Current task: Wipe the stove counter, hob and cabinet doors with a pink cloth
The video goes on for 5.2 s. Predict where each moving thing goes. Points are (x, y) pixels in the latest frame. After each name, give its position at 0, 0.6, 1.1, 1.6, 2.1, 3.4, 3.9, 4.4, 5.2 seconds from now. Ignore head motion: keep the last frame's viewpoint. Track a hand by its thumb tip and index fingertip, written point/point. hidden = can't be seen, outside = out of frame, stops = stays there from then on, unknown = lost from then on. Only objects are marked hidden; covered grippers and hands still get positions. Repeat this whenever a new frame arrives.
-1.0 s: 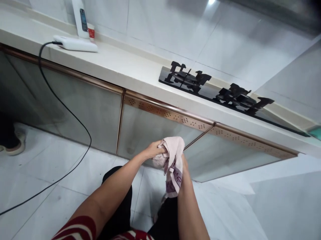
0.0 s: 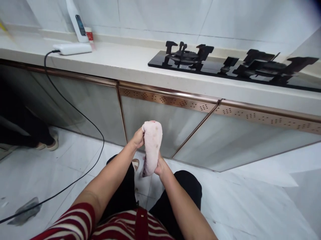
pink cloth with purple band: (152, 143) (164, 148) (167, 146) (171, 150) (176, 136) (173, 156) (192, 77) (178, 91) (192, 62)
left hand: (150, 126)/(156, 124) (135, 135)/(141, 131) (134, 126)/(139, 120) (145, 143)/(149, 131) (133, 116)/(135, 114) (146, 122)/(144, 117) (157, 23)/(162, 18) (159, 92)/(171, 76) unknown
right hand: (152, 146)/(149, 152) (185, 150)/(187, 150) (207, 130)/(205, 126) (213, 116)/(213, 116) (220, 118)/(222, 121) (207, 137)/(203, 141) (258, 38)/(267, 33) (193, 93)/(198, 75) (253, 37)/(258, 32)

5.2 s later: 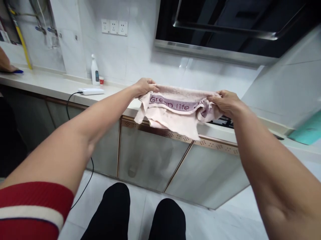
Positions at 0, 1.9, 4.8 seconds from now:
pink cloth with purple band: (176, 109) (108, 107) (178, 127)
right hand: (206, 102)/(208, 100) (200, 116)/(203, 118) (189, 110)/(184, 112)

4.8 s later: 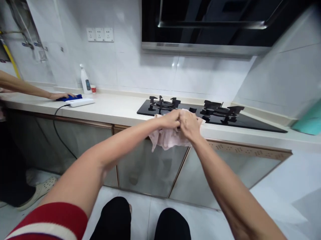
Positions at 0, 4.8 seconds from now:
pink cloth with purple band: (173, 132) (170, 146)
left hand: (180, 122)/(186, 119) (152, 113)/(151, 111)
right hand: (182, 113)/(178, 115) (165, 143)/(166, 139)

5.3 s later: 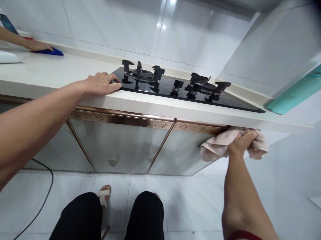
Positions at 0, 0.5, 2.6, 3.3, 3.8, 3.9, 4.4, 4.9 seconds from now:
pink cloth with purple band: (232, 143) hidden (140, 100) (213, 105) (225, 115) (228, 117) (132, 103) (144, 99)
left hand: (124, 85)/(121, 81) (123, 86)/(120, 83) (118, 85)/(119, 84) (119, 86)/(118, 84) (121, 84)/(119, 83) (120, 83)/(119, 83) (117, 83)/(118, 84) (116, 83)/(118, 86)

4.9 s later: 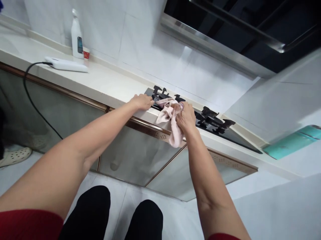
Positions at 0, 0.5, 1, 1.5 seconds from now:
pink cloth with purple band: (171, 118) (157, 109) (158, 117) (168, 117)
left hand: (154, 102)/(152, 103) (150, 93)/(148, 90) (167, 118)/(166, 100) (169, 112)/(172, 103)
right hand: (173, 103)/(177, 104) (175, 89)/(171, 91) (176, 114)/(174, 114) (180, 115)/(180, 121)

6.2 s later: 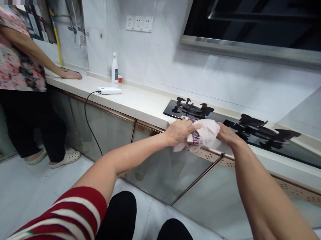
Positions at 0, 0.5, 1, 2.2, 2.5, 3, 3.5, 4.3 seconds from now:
pink cloth with purple band: (200, 134) (128, 108) (131, 106) (183, 124) (183, 112) (181, 111) (177, 111) (203, 119)
left hand: (190, 133)/(198, 125) (132, 111)/(126, 97) (141, 104)/(136, 96) (194, 124)/(188, 114) (190, 106)/(185, 95) (181, 110)/(180, 102) (161, 109)/(158, 108) (157, 108)/(155, 108)

